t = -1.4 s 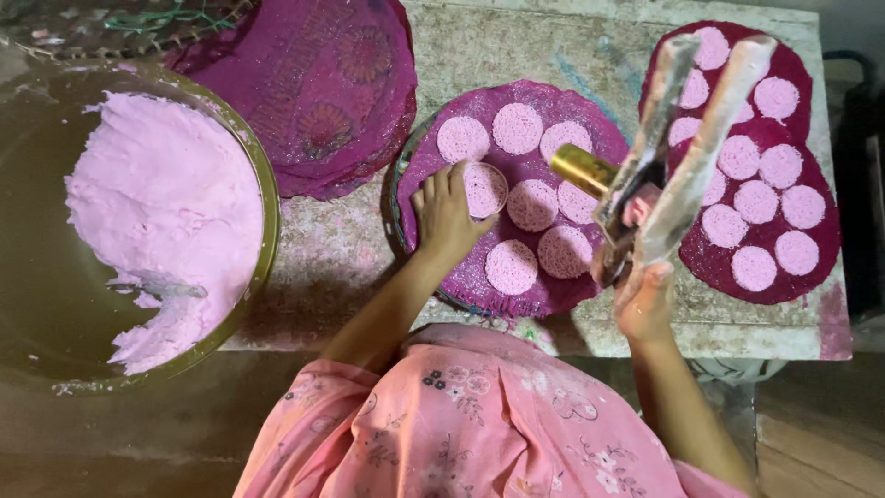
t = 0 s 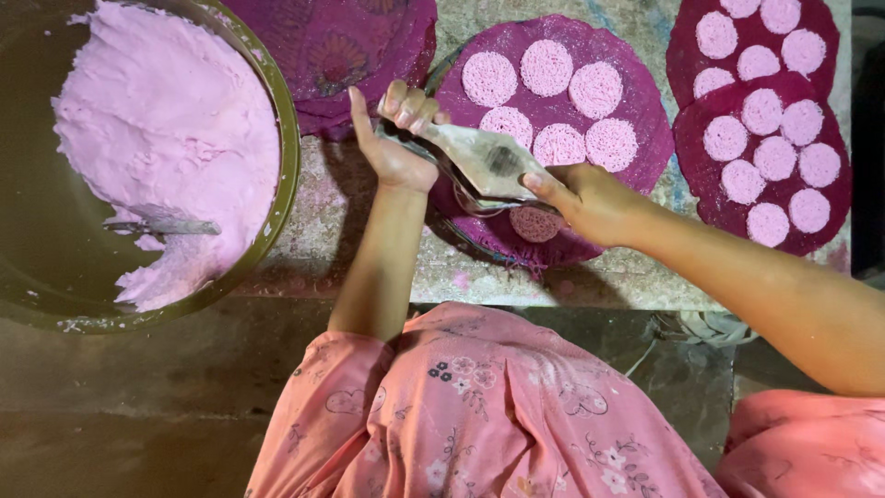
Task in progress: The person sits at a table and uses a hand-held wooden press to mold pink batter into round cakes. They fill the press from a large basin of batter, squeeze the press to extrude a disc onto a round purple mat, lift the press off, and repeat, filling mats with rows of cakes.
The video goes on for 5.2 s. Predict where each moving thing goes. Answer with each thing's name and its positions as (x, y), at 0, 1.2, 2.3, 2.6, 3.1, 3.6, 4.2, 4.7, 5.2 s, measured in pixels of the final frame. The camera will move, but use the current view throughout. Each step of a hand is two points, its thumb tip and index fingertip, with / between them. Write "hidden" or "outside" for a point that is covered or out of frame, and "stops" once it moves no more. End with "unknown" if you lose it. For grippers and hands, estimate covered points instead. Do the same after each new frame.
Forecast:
wooden press with brass nozzle: (484, 166) (531, 123) (123, 255) (21, 243) outside (5, 225) outside (87, 189) (79, 191)
metal batter knife: (166, 225) (166, 225) hidden hidden (81, 190) (155, 203) (242, 219) (166, 105) (164, 154)
left hand: (348, 85)/(389, 112) (515, 185)/(510, 121) (165, 292)/(197, 272) (85, 260)/(67, 236) (11, 243)/outside (57, 203)/(26, 191) outside (123, 195)/(73, 153) (115, 200)/(92, 168)
right hand: (531, 179)/(537, 203) (588, 178)/(596, 146) (175, 111)/(106, 75) (169, 233)/(165, 206) (121, 177)/(139, 173) (208, 218)/(205, 212) (293, 204)/(252, 205) (161, 171)/(162, 164) (162, 192)/(153, 177)

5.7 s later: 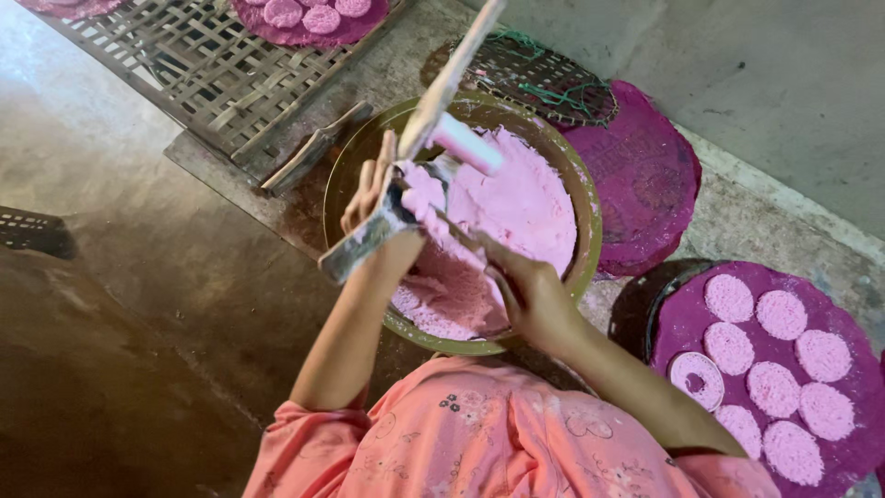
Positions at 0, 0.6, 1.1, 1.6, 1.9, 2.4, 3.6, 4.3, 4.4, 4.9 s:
wooden press with brass nozzle: (404, 196) (420, 201) (432, 236) (456, 258) (451, 243) (416, 201) (439, 200) (544, 314) (574, 321) (766, 399)
metal batter knife: (467, 242) (517, 249) (524, 250) (555, 259) (561, 255) (460, 218) (479, 177) (436, 225) (430, 232) (400, 265)
left hand: (421, 191)/(401, 147) (431, 191)/(398, 134) (452, 246)/(455, 227) (470, 264)/(472, 239) (461, 261)/(467, 207) (425, 206)/(405, 169) (472, 236)/(468, 201) (525, 356)/(546, 315) (529, 360)/(549, 322) (735, 442)/(797, 430)
right hand: (494, 275)/(482, 239) (529, 261)/(514, 241) (594, 267)/(568, 254) (510, 276)/(510, 263) (530, 265)/(526, 248) (500, 260)/(490, 228) (495, 214)/(487, 207) (696, 282)/(663, 184) (729, 353)/(780, 231) (812, 476)/(822, 361)

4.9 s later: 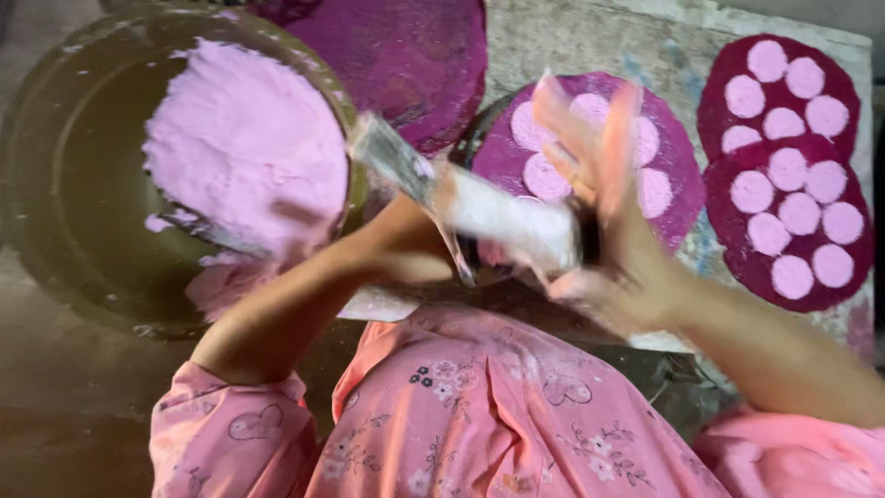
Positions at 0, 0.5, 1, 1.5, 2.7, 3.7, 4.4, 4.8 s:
wooden press with brass nozzle: (498, 228) (612, 230) (576, 218) (606, 208) (694, 188) (552, 129) (546, 137) (545, 121)
small white ring mold: (526, 222) (526, 222) (526, 222) (526, 222) (531, 149) (521, 149) stops
left hand: (498, 279)/(535, 244) (516, 106)/(579, 76) (490, 99)/(515, 110) (510, 125)/(529, 128) (535, 181)/(517, 98) (460, 34)/(483, 47) (459, 32)/(481, 48) (459, 8)/(480, 28)
right hand: (546, 284)/(521, 167) (695, 243)/(629, 275) (637, 234)/(610, 280) (690, 248)/(609, 226) (751, 231)/(682, 199) (600, 118)/(616, 166) (593, 123)/(602, 169) (588, 114)/(594, 149)

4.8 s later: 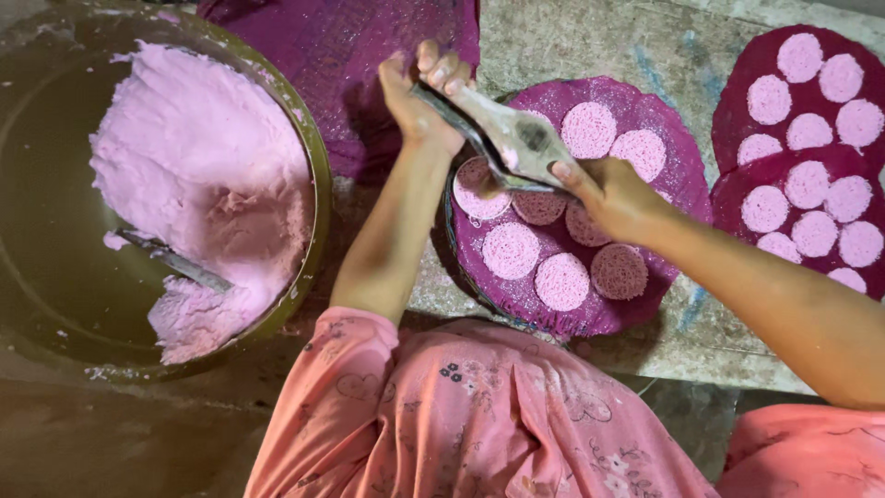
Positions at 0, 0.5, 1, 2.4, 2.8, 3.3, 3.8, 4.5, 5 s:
wooden press with brass nozzle: (519, 145) (545, 162) (680, 213) (740, 241) (481, 39) (392, 85) stops
small white ring mold: (481, 188) (481, 188) (481, 196) (493, 184) (402, 260) (369, 287) stops
round purple mesh mat: (581, 208) (581, 208) (581, 208) (581, 208) (581, 208) (581, 208) (548, 230) (568, 244) (759, 288)
left hand: (396, 32)/(421, 59) (452, 168)/(461, 162) (460, 229)/(479, 227) (503, 235)/(488, 139) (412, 302)/(391, 227) (439, 299)/(429, 264) (464, 274)/(437, 243) (500, 241)/(491, 236) (806, 207)/(791, 196)
right hand: (554, 164)/(565, 193) (603, 239)/(564, 228) (702, 307)/(635, 261) (761, 334)/(705, 285) (483, 148)/(506, 118) (613, 90)/(642, 56) (701, 234)/(719, 228) (763, 213)/(762, 210) outside

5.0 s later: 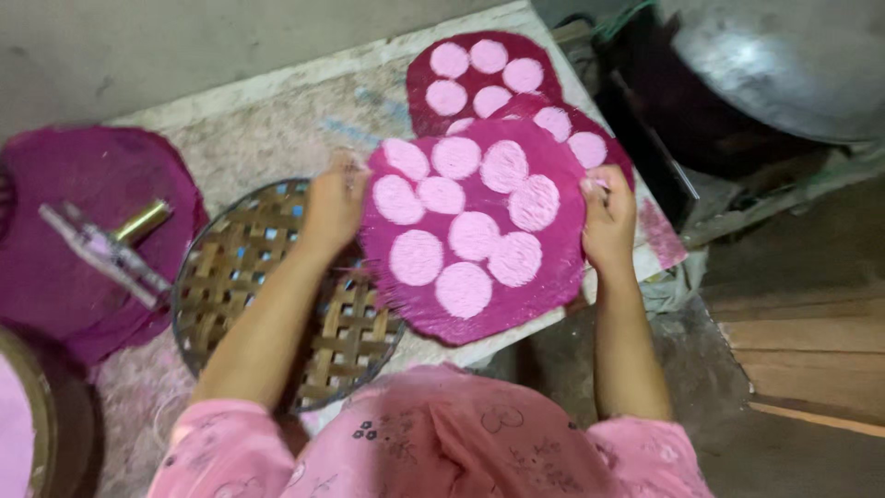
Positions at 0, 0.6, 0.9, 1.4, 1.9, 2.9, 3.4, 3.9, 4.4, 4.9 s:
wooden press with brass nozzle: (108, 249) (108, 249) (108, 249) (108, 249) (108, 249) (253, 191) (420, 204) (433, 212) (422, 199) (322, 232)
small white ring mold: (175, 419) (175, 419) (175, 419) (175, 419) (175, 419) (175, 419) (175, 419) (175, 419) (175, 419) (207, 358)
round purple mesh mat: (474, 224) (527, 231) (526, 234) (516, 238) stops
round purple mesh mat: (90, 235) (90, 235) (90, 235) (90, 235) (90, 235) (46, 240) (130, 206) (280, 268) (255, 275) (255, 275)
left hand: (374, 163)/(364, 162) (339, 198)/(325, 175) (246, 273)/(235, 256) (234, 302)/(223, 287) (161, 330)/(109, 336) outside (112, 263)/(123, 257) (312, 361)/(315, 349) (121, 428)/(91, 429) (145, 383)/(64, 344)
right hand: (582, 174)/(583, 167) (532, 294)/(540, 286) (471, 308)/(473, 299) (483, 342)/(485, 338) (374, 297)/(368, 284) (208, 276)/(198, 226) (389, 305)/(392, 259) (401, 315)/(399, 264) (365, 319)/(349, 271) (269, 349)/(273, 311)

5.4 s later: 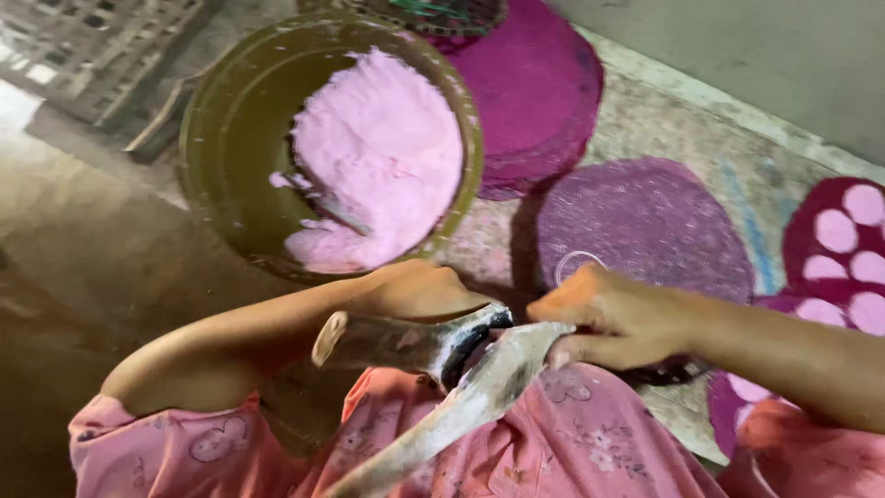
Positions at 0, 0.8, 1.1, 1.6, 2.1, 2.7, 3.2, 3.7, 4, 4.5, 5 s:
wooden press with brass nozzle: (477, 362) (376, 193) (345, 177) (337, 178) (252, 185) (260, 187) (271, 178) (357, 196) (344, 181) (350, 177) (341, 176)
metal batter knife: (336, 208) (336, 208) (336, 208) hidden hidden (341, 236) (400, 203) (391, 152) (392, 139) (393, 149) (368, 148)
left hand: (455, 353)/(490, 328) (351, 223)/(366, 207) (334, 180)/(334, 164) (326, 159)/(298, 112) (238, 163)/(189, 129) (240, 165)/(184, 130) (246, 152)/(204, 125) (340, 192)/(326, 141) (314, 179)/(306, 131) (313, 181)/(306, 109) (315, 180)/(299, 109)
right hand: (552, 366)/(558, 342) (422, 110)/(392, 68) (380, 147)/(379, 102) (339, 175)/(288, 151) (285, 220)/(316, 205) (369, 243)/(368, 239) (405, 214)/(387, 205) (348, 181)/(347, 175) (386, 168)/(382, 161) (374, 173)/(372, 163) (373, 160)/(357, 156)

